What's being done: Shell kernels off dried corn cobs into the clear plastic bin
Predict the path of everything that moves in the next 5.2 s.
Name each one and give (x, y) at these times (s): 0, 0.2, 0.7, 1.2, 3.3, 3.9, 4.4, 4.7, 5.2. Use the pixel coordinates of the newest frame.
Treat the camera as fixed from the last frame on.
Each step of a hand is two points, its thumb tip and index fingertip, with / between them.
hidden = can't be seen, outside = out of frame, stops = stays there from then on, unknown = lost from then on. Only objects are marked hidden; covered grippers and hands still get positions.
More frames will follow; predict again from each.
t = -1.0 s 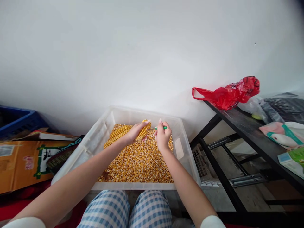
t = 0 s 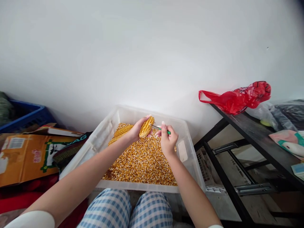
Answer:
dried yellow corn cob: (147, 127) (147, 127) (147, 128) (147, 129) (147, 132) (145, 129) (139, 124) (139, 126) (140, 126)
green-handled screwdriver: (162, 129) (162, 129) (162, 129) (161, 133) (165, 128) (161, 128) (151, 132) stops
left hand: (149, 117)/(153, 124) (150, 117)/(154, 125) (150, 118)/(154, 125) (152, 120)/(153, 127) (155, 124)/(155, 131) (150, 118)/(152, 126) (142, 114)/(144, 120) (144, 116)/(146, 121) (147, 117)/(148, 122)
right hand: (163, 126)/(160, 131) (162, 126)/(160, 132) (162, 127)/(160, 132) (159, 130)/(157, 135) (170, 120)/(164, 128) (161, 125)/(158, 128) (150, 131)/(148, 135) stops

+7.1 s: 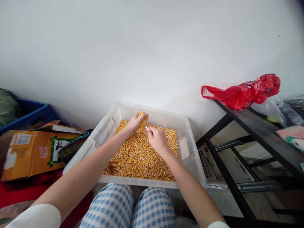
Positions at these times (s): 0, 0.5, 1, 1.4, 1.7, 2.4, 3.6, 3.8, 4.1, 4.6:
green-handled screwdriver: (150, 130) (150, 132) (154, 126) (153, 126) (157, 127) (154, 127) (154, 129) (153, 131) (154, 129) (156, 127)
left hand: (147, 114)/(148, 118) (149, 116)/(147, 119) (146, 113)/(147, 119) (148, 114)/(149, 120) (148, 115)/(148, 120) (148, 116)/(149, 121) (150, 122)/(147, 126) (149, 128)/(147, 129) (148, 121)/(146, 125) (147, 119)/(147, 124)
right hand: (148, 129)/(148, 134) (148, 131)/(148, 134) (152, 125)/(151, 130) (152, 125)/(149, 124) (156, 126)/(152, 124) (152, 125)/(150, 128) (151, 128)/(150, 134) (149, 132)/(149, 137) (151, 129)/(150, 134) (152, 126)/(151, 130)

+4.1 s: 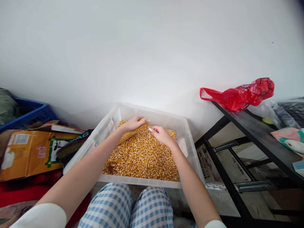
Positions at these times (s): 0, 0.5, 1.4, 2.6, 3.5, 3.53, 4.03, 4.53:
dried yellow corn cob: (139, 127) (138, 128) (139, 130) (140, 129) (141, 134) stops
green-handled screwdriver: (153, 130) (156, 128) (153, 132) (160, 124) (155, 127) (155, 127) (161, 124) (157, 125)
left hand: (148, 122)/(145, 126) (147, 120)/(147, 124) (148, 128)/(146, 131) (148, 119)/(148, 128) (152, 126)/(154, 134) (152, 126)/(154, 135) (152, 123)/(153, 135) (150, 124)/(150, 136)
right hand: (150, 130)/(150, 134) (152, 126)/(151, 131) (149, 133)/(149, 137) (151, 126)/(159, 129) (149, 128)/(152, 129) (149, 128)/(152, 129) (155, 124)/(157, 126) (150, 127)/(155, 129)

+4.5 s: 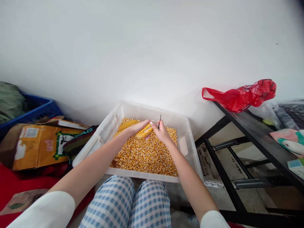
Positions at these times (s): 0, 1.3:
dried yellow corn cob: (145, 130) (139, 144)
green-handled screwdriver: (159, 123) (156, 134)
left hand: (153, 122)/(152, 133) (149, 134)/(150, 142)
right hand: (152, 124)/(157, 126) (147, 138)/(152, 138)

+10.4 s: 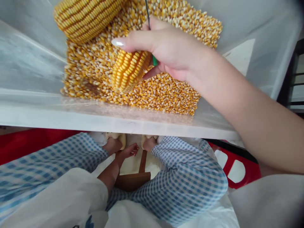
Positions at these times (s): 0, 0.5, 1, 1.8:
dried yellow corn cob: (131, 65) (128, 69) (149, 22) hidden
green-handled screwdriver: (151, 39) (149, 32) outside hidden
right hand: (119, 43)/(134, 39) (116, 41)/(137, 44) outside unknown

